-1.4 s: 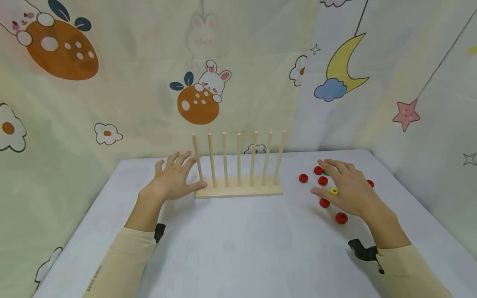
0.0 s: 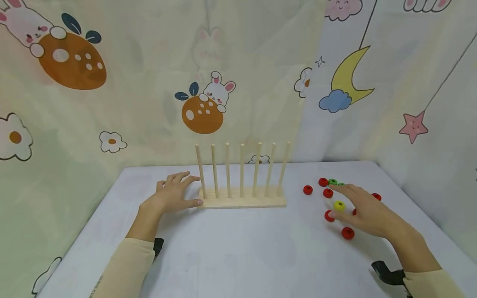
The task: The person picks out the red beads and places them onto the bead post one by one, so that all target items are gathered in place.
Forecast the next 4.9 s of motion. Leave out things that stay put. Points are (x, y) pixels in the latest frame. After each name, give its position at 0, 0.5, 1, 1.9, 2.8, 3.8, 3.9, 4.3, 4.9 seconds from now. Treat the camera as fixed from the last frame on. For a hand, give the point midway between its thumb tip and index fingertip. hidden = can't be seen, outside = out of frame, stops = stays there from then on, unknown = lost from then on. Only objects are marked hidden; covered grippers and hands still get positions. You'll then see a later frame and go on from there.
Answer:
red bead: (348, 233) (348, 233) (348, 233) (348, 233) (348, 231) (342, 228) (341, 227) (328, 222) (310, 215)
left hand: (202, 191) (204, 193) (203, 196) (204, 200) (203, 198) stops
right hand: (333, 202) (336, 211) (342, 221) (351, 234) (348, 237) (343, 232) (341, 230) (328, 226) (309, 218)

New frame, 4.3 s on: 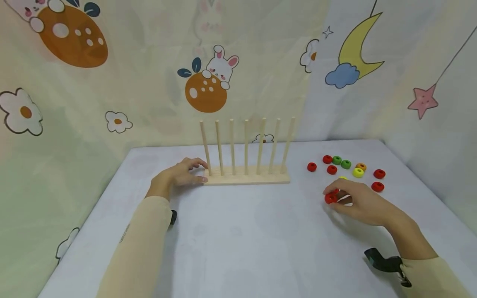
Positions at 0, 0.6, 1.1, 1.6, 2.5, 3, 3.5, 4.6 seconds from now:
red bead: (331, 198) (313, 190) (298, 177) (281, 167) (269, 157) (254, 156) (242, 149) (214, 132)
right hand: (330, 203) (312, 194) (297, 182) (281, 172) (266, 160) (252, 159) (239, 152) (211, 134)

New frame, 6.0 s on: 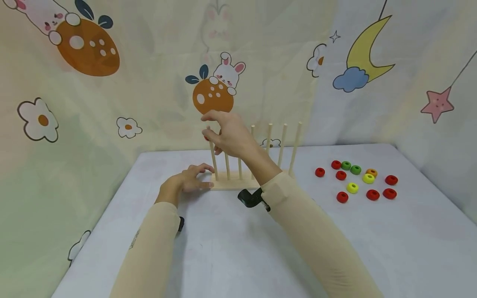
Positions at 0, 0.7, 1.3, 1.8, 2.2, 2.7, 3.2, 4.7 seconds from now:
red bead: (213, 147) (217, 177) stops
right hand: (203, 127) (203, 135) (217, 142) (234, 149) (247, 154) (264, 159) (282, 163) (316, 179)

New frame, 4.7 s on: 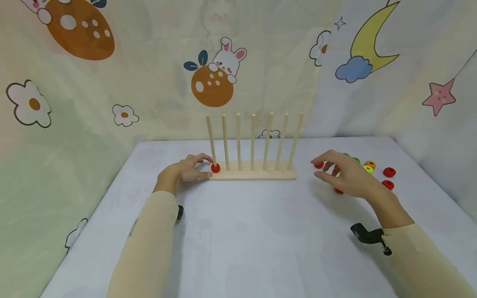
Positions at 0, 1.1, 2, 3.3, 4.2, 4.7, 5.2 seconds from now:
red bead: (338, 190) (338, 190) (338, 190) (338, 183) (320, 174) (301, 165) (284, 155)
right hand: (316, 171) (339, 180) (343, 190) (337, 186) (320, 179) (304, 169) (286, 159)

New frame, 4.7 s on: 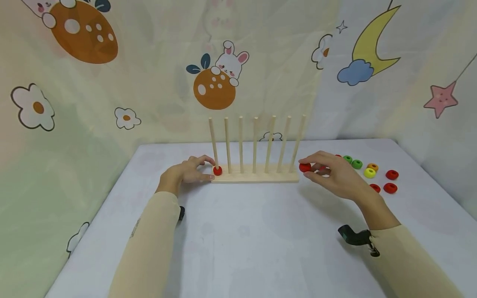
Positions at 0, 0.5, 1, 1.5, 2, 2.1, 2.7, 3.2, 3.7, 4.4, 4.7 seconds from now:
red bead: (305, 167) (289, 157) (276, 149) (260, 142) (246, 139) (242, 136) (233, 134) (224, 130) (213, 123) (209, 117) (218, 163)
right hand: (307, 171) (289, 161) (276, 152) (259, 146) (243, 142) (240, 140) (232, 137) (223, 132) (211, 125) (208, 117) (207, 118)

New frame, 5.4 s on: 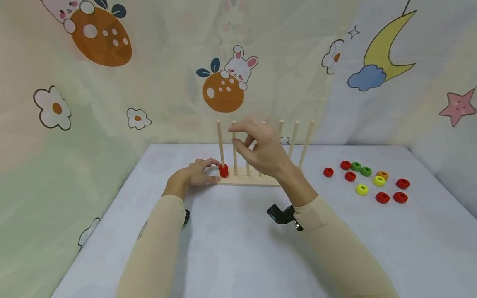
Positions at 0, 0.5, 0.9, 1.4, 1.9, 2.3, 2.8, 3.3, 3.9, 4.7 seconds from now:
right hand: (233, 136) (252, 149) (267, 157) (299, 164) (322, 166) (330, 168) (344, 172) (347, 175) (340, 167) (329, 169)

